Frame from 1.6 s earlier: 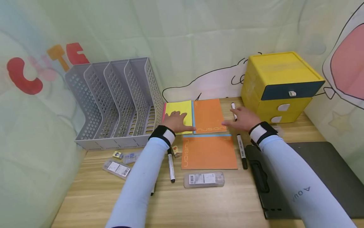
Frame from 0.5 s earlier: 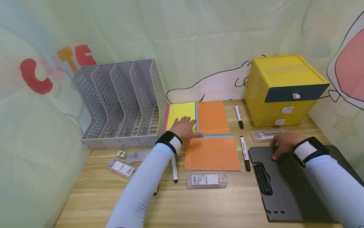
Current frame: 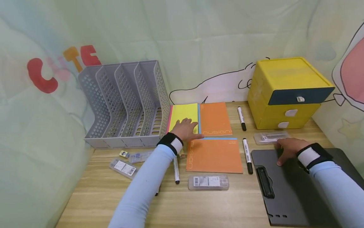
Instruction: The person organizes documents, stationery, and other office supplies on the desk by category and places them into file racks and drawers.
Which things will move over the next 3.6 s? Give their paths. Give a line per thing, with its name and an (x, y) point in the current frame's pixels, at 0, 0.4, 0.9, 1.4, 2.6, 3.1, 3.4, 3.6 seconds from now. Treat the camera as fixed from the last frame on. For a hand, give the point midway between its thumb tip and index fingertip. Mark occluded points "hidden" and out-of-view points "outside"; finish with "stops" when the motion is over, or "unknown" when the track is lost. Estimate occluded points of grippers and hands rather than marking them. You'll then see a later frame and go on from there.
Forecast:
black clipboard folder: (310, 186) (310, 186) (309, 180) (302, 173) (238, 108) (223, 97) (209, 83) (194, 73)
right hand: (269, 156) (270, 156) (268, 149) (265, 139) (258, 87) (258, 88) (240, 112) (233, 131)

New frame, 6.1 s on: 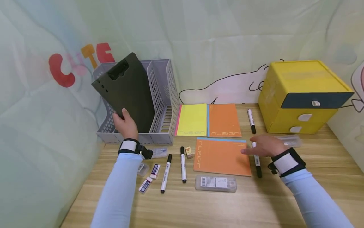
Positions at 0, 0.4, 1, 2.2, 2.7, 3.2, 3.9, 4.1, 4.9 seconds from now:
orange notebook with blue spine: (222, 156) (222, 156) (222, 156) (222, 157) (223, 150) (218, 133) (198, 101) (191, 94) (146, 71)
left hand: (117, 108) (114, 97) (198, 121) (205, 150) (215, 134) (207, 122) (180, 97) (171, 93) (133, 85)
right hand: (238, 147) (236, 146) (230, 146) (225, 149) (225, 135) (235, 122) (233, 137) stops

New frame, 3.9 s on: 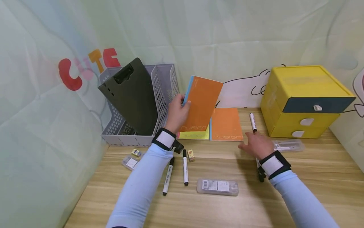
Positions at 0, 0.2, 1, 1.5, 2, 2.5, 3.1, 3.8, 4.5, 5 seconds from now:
orange notebook with blue spine: (201, 104) (193, 97) (151, 75) (151, 88) (161, 94) (165, 102) (163, 103) (163, 94) (163, 103) (163, 103)
left hand: (183, 100) (175, 97) (137, 88) (139, 97) (149, 98) (156, 109) (153, 108) (160, 95) (197, 120) (205, 131)

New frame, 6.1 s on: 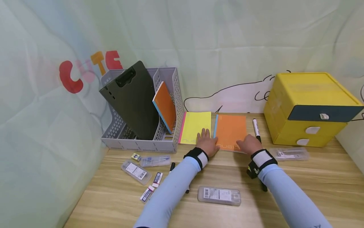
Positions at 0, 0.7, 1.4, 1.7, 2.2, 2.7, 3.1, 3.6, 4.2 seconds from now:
orange notebook with blue spine: (230, 132) (232, 133) (232, 133) (230, 132) (235, 128) (231, 126) (228, 126) (209, 107) (183, 81)
right hand: (233, 144) (235, 144) (231, 147) (231, 148) (237, 140) (238, 128) (236, 128) (236, 141) (236, 143)

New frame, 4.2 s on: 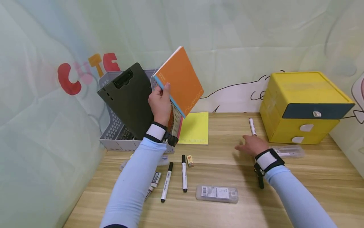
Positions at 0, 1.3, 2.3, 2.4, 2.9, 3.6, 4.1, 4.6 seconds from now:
orange notebook with blue spine: (179, 82) (157, 86) (163, 106) (163, 105) (163, 101) (164, 107) stops
left hand: (163, 86) (146, 90) (153, 117) (153, 116) (158, 107) (188, 126) (190, 141) (186, 135)

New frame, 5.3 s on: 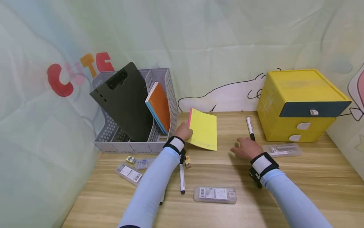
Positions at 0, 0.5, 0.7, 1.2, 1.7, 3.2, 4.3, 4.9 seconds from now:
yellow notebook with pink spine: (202, 129) (217, 120) (223, 118) (223, 121) (220, 123) (146, 60) (157, 90) (162, 106)
left hand: (183, 130) (195, 124) (199, 126) (202, 122) (200, 117) (134, 74) (147, 97) (155, 116)
right hand: (228, 145) (230, 137) (230, 135) (230, 134) (229, 135) (226, 148) stops

